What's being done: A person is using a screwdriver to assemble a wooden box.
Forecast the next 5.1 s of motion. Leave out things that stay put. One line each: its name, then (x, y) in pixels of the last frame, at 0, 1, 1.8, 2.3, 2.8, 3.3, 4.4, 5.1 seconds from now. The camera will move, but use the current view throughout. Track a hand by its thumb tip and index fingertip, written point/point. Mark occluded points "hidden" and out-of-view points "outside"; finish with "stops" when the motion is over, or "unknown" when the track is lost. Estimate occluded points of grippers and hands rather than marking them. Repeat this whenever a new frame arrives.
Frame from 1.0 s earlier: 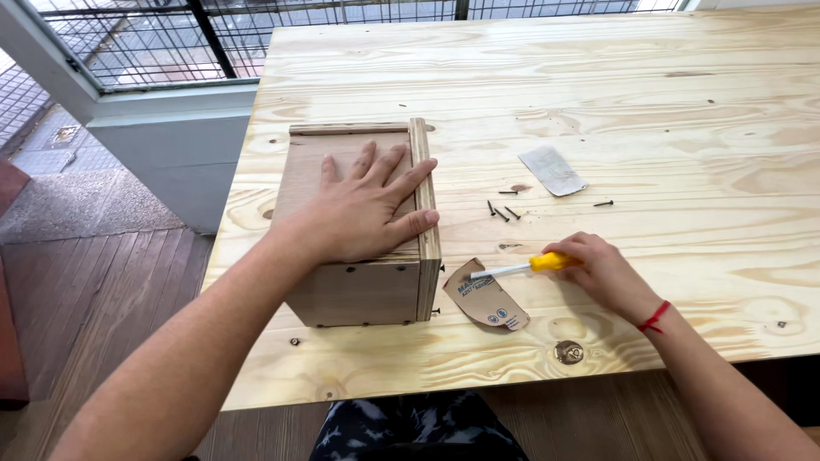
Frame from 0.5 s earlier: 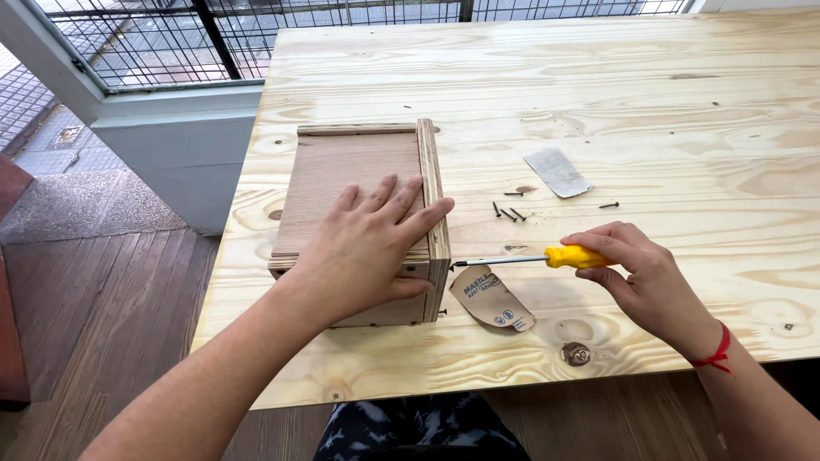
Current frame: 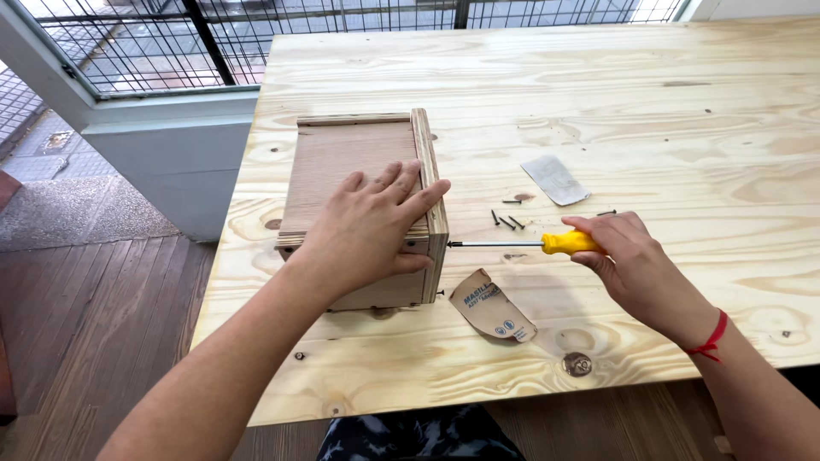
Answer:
yellow-handled screwdriver: (533, 243) (534, 226) (539, 228) (540, 229) (541, 229) (543, 233) (550, 231) (578, 267)
left hand: (428, 264)/(444, 183) (426, 252)/(445, 169) (423, 255)/(445, 173) (423, 254)/(445, 173) (422, 253)/(442, 173) (430, 247)/(444, 172) stops
right hand: (579, 255)/(566, 219) (570, 228)/(580, 209) (570, 230)/(586, 210) (564, 245)/(579, 200) (561, 238)/(568, 207) (570, 239)/(588, 214) (569, 238)/(580, 215) (494, 207)/(480, 238)

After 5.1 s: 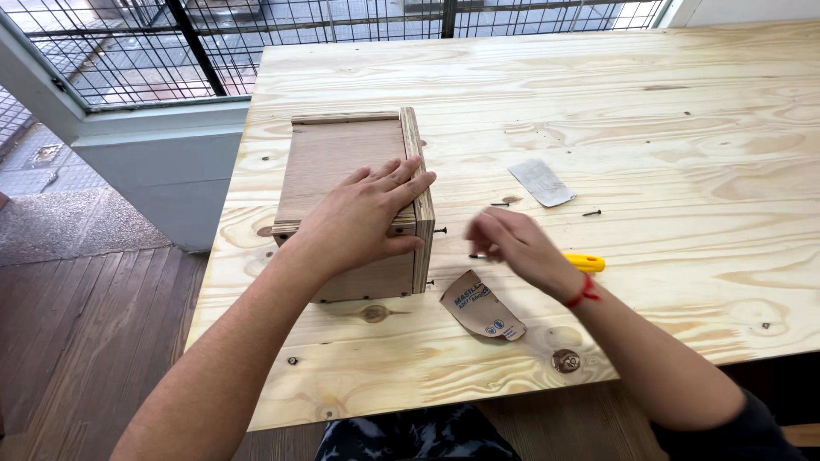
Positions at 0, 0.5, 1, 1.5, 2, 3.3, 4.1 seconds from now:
left hand: (420, 250)/(432, 176) (418, 249)/(431, 176) (419, 249)/(430, 176) (418, 249)/(430, 176) (420, 249)/(431, 176) (314, 124)/(267, 104) (267, 173)/(261, 136)
right hand: (480, 209)/(468, 240) (436, 232)/(443, 240) (442, 233)/(446, 233) (440, 230)/(444, 232) (447, 231)/(442, 233) (387, 151)/(407, 145) (395, 236)/(437, 154)

